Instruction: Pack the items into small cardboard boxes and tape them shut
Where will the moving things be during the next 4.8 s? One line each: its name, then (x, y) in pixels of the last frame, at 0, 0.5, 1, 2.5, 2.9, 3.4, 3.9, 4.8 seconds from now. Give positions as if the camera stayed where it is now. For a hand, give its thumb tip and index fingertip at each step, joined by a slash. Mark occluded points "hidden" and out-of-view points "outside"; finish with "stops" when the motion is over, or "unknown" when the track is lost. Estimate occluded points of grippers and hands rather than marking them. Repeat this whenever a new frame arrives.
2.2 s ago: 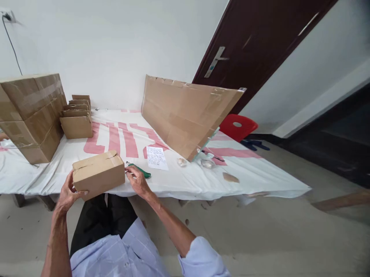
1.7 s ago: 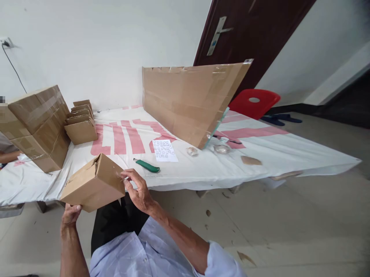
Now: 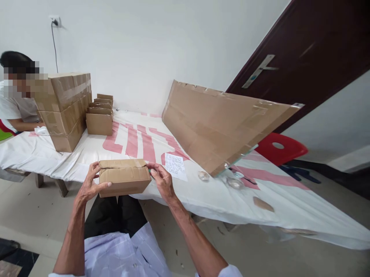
green utility knife: (159, 175) (155, 175) (167, 168) hidden hidden hidden hidden hidden
left hand: (111, 183)/(108, 167) (109, 188)/(109, 170) (110, 190)/(109, 171) stops
right hand: (150, 169)/(146, 165) (155, 179)/(155, 176) (166, 168)/(165, 172) (154, 169)/(152, 161) (145, 170)/(140, 172) (142, 171)/(139, 174) (143, 171)/(145, 177) (154, 167)/(150, 170)

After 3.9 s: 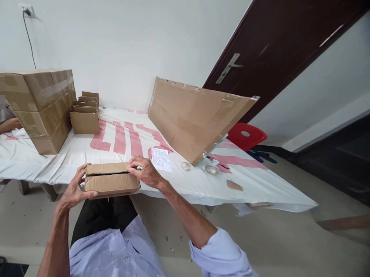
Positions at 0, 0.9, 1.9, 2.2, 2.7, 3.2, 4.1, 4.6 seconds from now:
left hand: (98, 191)/(95, 170) (98, 192)/(94, 168) (98, 190)/(93, 167) (98, 189)/(93, 165) (98, 190)/(93, 161) (87, 186)/(91, 163) (90, 196)/(89, 163) (100, 193)/(87, 160)
right hand: (128, 168)/(130, 174) (138, 163)/(135, 166) (131, 172)/(130, 178) (131, 174)/(129, 173) (131, 196)/(134, 201) (131, 187)/(132, 192) (121, 180)/(115, 174) (118, 181)/(113, 174)

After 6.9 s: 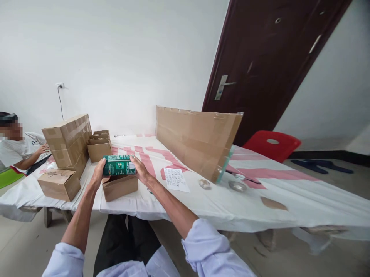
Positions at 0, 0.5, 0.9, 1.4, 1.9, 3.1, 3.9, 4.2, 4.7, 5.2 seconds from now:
small cardboard box: (120, 185) (120, 185) (120, 185) (120, 185) (120, 185) (123, 176) (108, 163) (107, 164) (105, 160) (106, 156)
green cylindrical can: (119, 165) (116, 154) (118, 138) (118, 140) (117, 153) (104, 159) hidden hidden hidden hidden
left hand: (106, 158)/(109, 161) (99, 145)/(104, 149) (96, 134)/(104, 135) (103, 133)/(106, 139) (107, 144)/(108, 148) (100, 155)/(98, 157) (105, 178)/(103, 181) (113, 175)/(110, 181) (110, 167)/(108, 173) (110, 160)/(109, 165)

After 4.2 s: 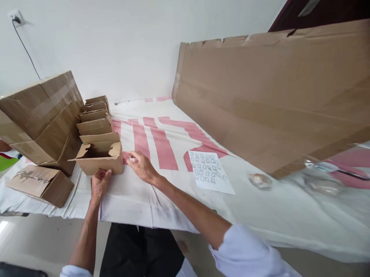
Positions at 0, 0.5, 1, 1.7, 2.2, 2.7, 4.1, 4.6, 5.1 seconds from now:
small cardboard box: (99, 155) (97, 148) (99, 141) (101, 128) (100, 136) stops
small cardboard box with printed tape: (42, 185) (42, 185) (42, 185) (42, 185) (42, 185) (42, 185) (45, 182) (104, 177) (114, 181)
left hand: (111, 170)/(108, 176) (106, 157)/(104, 163) (106, 144)/(105, 151) (110, 137)/(109, 140) (111, 144)/(107, 144) (118, 170)/(112, 165) (8, 188)/(1, 188) (74, 194)/(70, 186) (93, 201)/(83, 172)
right hand: (127, 160)/(124, 155) (172, 198)/(165, 194) (174, 199)/(167, 196) (175, 198)/(168, 194) (173, 194)/(166, 191) (180, 194)/(180, 190) (181, 200)/(179, 194) stops

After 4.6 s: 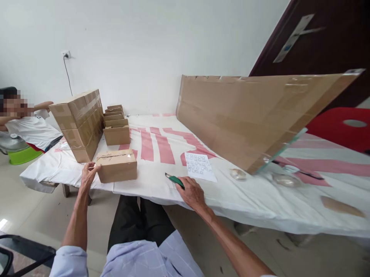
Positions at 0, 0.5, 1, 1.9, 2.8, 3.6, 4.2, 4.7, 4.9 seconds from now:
small cardboard box with printed tape: (117, 165) (125, 168) (134, 173) (141, 178) (140, 183) (141, 183) (142, 184) (140, 180) (140, 181)
left hand: (99, 164)/(94, 163) (114, 167)/(105, 153) (123, 177)/(111, 159) (128, 185)/(115, 165) (125, 188)/(116, 174) (124, 186)/(116, 177) (126, 184)/(120, 177) (124, 183)/(117, 179) (123, 182)/(116, 180)
right hand: (178, 183)/(176, 180) (178, 182)/(176, 179) (178, 183)/(176, 180) (165, 168)/(161, 166) (158, 173)/(157, 169) (160, 174)/(160, 171) (161, 176)/(161, 172) (162, 178)/(162, 172) (162, 179)/(162, 172)

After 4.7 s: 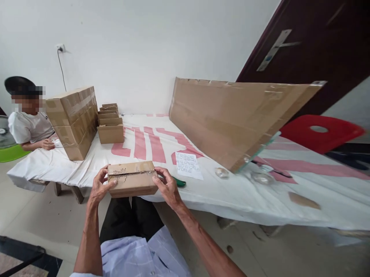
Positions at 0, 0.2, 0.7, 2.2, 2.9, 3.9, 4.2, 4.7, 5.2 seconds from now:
small cardboard box with printed tape: (132, 178) (132, 179) (131, 179) (132, 180) (134, 182) (142, 185) (144, 183) (137, 181) (131, 179)
left hand: (116, 181)/(110, 177) (116, 180)/(109, 179) (113, 177)/(108, 178) (113, 173)/(109, 178) (118, 185)/(115, 171) (132, 204)/(125, 168) (136, 204)/(129, 168) (126, 201)/(117, 165) (132, 198)/(120, 167)
right hand: (153, 176)/(154, 170) (153, 177)/(154, 171) (153, 179)/(154, 172) (154, 174)/(154, 171) (154, 174)/(155, 170) (165, 173)/(162, 171) (168, 173)/(164, 171) (160, 169)/(155, 168) (139, 163)/(132, 163)

